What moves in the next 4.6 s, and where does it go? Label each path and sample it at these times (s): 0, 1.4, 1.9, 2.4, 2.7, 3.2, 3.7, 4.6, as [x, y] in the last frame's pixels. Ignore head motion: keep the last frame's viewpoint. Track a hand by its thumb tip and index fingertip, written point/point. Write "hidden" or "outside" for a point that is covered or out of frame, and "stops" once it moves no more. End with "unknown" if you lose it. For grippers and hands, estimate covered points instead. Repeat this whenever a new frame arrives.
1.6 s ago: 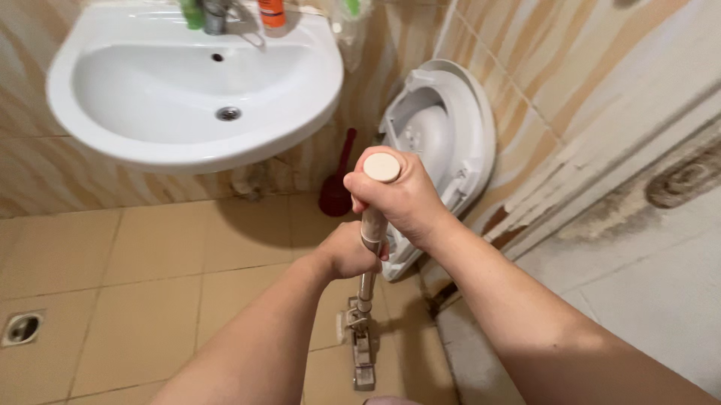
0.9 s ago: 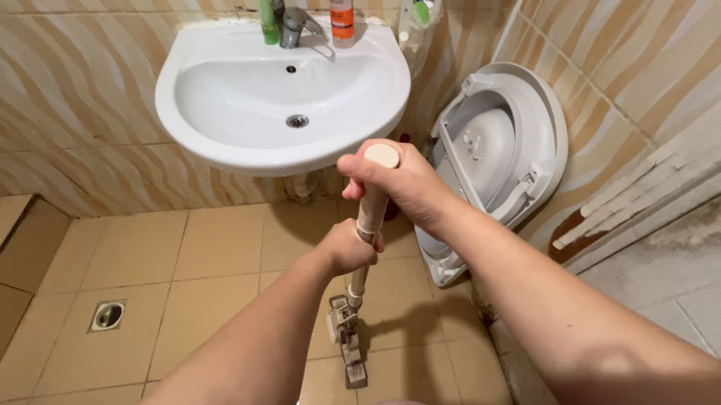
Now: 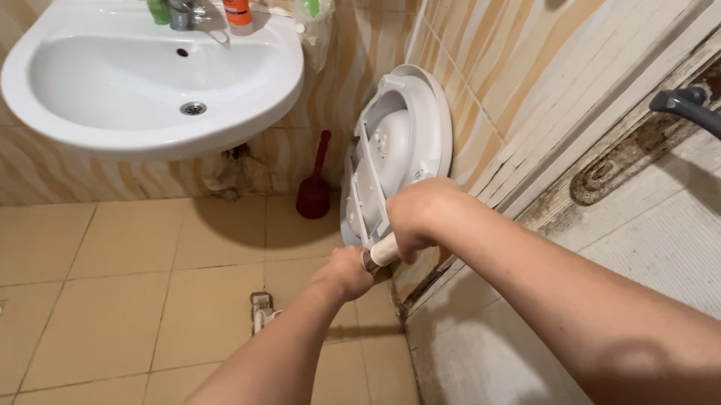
sponge mop with metal pole and beige grip: [344, 273] [153, 339] outside outside outside outside outside [163, 200]
left hand: [371, 272]/[371, 268] [219, 342]/[213, 322] [70, 363]/[65, 341] [40, 330]/[37, 315] outside outside outside [225, 211]/[218, 210]
right hand: [419, 264]/[420, 242] [218, 341]/[211, 320] [38, 370]/[47, 359] [2, 328]/[12, 323] outside outside outside [74, 92]/[89, 81]

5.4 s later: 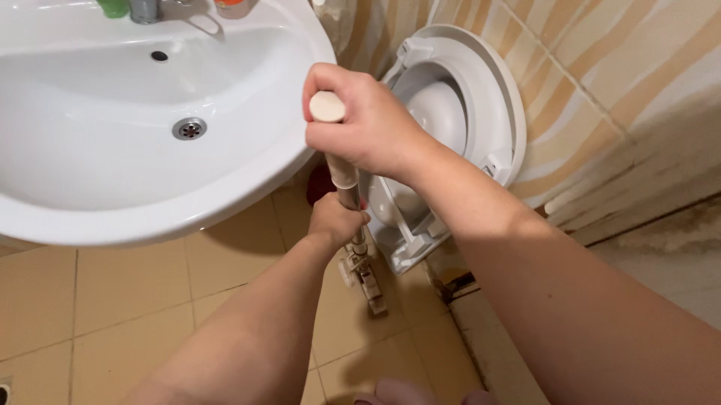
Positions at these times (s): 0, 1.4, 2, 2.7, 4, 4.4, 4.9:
sponge mop with metal pole and beige grip: [354, 223] [137, 294] [232, 288] outside [393, 235] [369, 202] [373, 185]
left hand: [367, 218]/[361, 209] [185, 286]/[194, 274] [264, 278]/[274, 266] outside/[115, 389] [409, 243]/[417, 231] [379, 208]/[384, 199] [380, 196]/[385, 193]
right hand: [312, 133]/[314, 119] [90, 213]/[98, 203] [316, 263]/[332, 234] outside/[164, 389] [496, 230]/[490, 217] [407, 108]/[410, 122] [419, 73]/[416, 89]

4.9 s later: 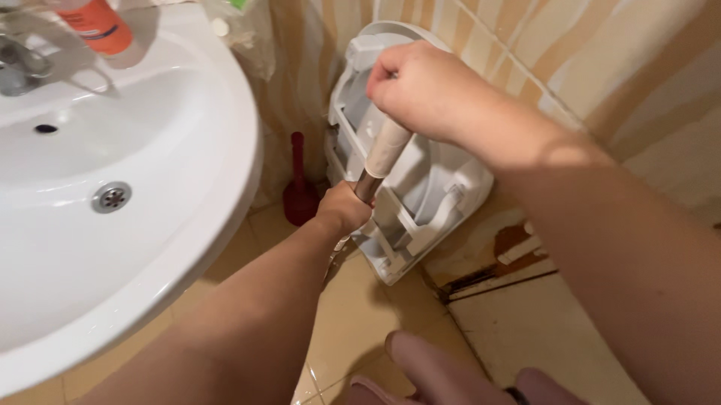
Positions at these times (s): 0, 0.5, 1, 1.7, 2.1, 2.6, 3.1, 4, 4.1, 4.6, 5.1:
sponge mop with metal pole and beige grip: [356, 205] [409, 217] [441, 218] [374, 252] [360, 254] [351, 266] [201, 324] outside outside outside outside
left hand: [368, 211]/[373, 207] [418, 223]/[421, 219] [449, 223]/[448, 217] [383, 254]/[392, 249] [373, 259]/[384, 251] [365, 268]/[377, 259] [243, 319]/[236, 310] outside outside outside outside
right hand: [375, 87]/[376, 102] [509, 204]/[509, 182] [564, 208]/[559, 191] [472, 261]/[481, 231] [455, 264]/[464, 235] [452, 269]/[461, 251] [278, 317]/[285, 305] outside outside outside outside

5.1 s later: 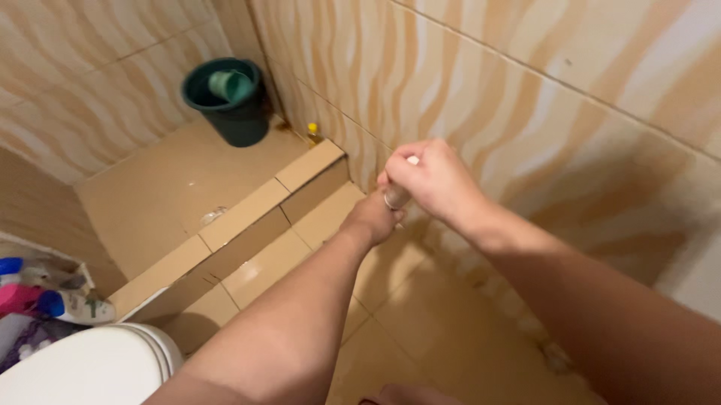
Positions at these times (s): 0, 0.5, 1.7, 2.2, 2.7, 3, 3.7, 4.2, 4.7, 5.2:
sponge mop with metal pole and beige grip: [385, 207] [365, 158] [296, 101] [276, 106] [211, 173] [190, 243] [183, 266] [174, 187] [174, 141] [175, 128]
left hand: [404, 214]/[398, 196] [380, 164]/[357, 154] [303, 114]/[297, 110] [278, 112]/[273, 108] [215, 176]/[209, 170] [206, 257]/[205, 251] [211, 283]/[204, 277] [195, 207]/[193, 204] [192, 165]/[190, 165] [214, 164]/[183, 178]
right hand: [388, 167]/[384, 181] [352, 74]/[351, 92] outside/[258, 9] outside/[216, 1] outside/[91, 20] [57, 89]/[76, 120] [62, 161]/[96, 177] [33, 92]/[67, 108] [38, 29]/[59, 40] outside

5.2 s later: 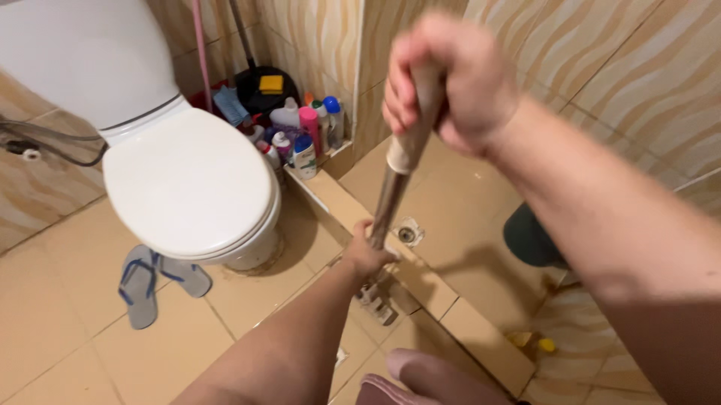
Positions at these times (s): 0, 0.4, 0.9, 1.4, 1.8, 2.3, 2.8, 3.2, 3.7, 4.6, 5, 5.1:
sponge mop with metal pole and beige grip: [381, 231] [386, 168] [419, 58] [423, 45] [388, 60] [343, 54] [480, 68] [488, 76] [465, 79] [402, 46] outside outside
left hand: [394, 255]/[374, 223] [411, 172]/[385, 176] [452, 39]/[440, 54] outside outside outside [521, 15]/[516, 17] [517, 46]/[511, 48] [501, 49]/[498, 56] outside/[447, 9] outside outside/[441, 9]
right hand: [418, 38]/[420, 78] [489, 76]/[455, 79] [453, 170]/[459, 182] [490, 125]/[475, 134] [504, 107]/[495, 118] [511, 66]/[509, 79] [521, 61]/[525, 80] [486, 96]/[486, 111] [492, 82]/[499, 109] [512, 94]/[508, 115] [496, 112]/[491, 118] [486, 61]/[472, 67]

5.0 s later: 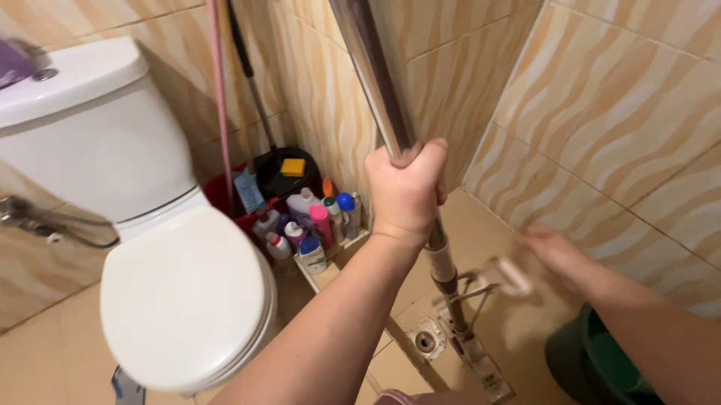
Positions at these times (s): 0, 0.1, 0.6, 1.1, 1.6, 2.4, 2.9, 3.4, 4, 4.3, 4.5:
sponge mop with metal pole and beige grip: [407, 166] [407, 172] [374, 181] outside hidden hidden hidden hidden hidden hidden hidden
left hand: [438, 143]/[434, 178] [438, 150]/[435, 184] [390, 155]/[395, 160] [50, 296]/[33, 277] outside outside outside unknown
right hand: [520, 230]/[515, 233] [503, 187]/[489, 189] [322, 138]/[339, 167] outside unknown

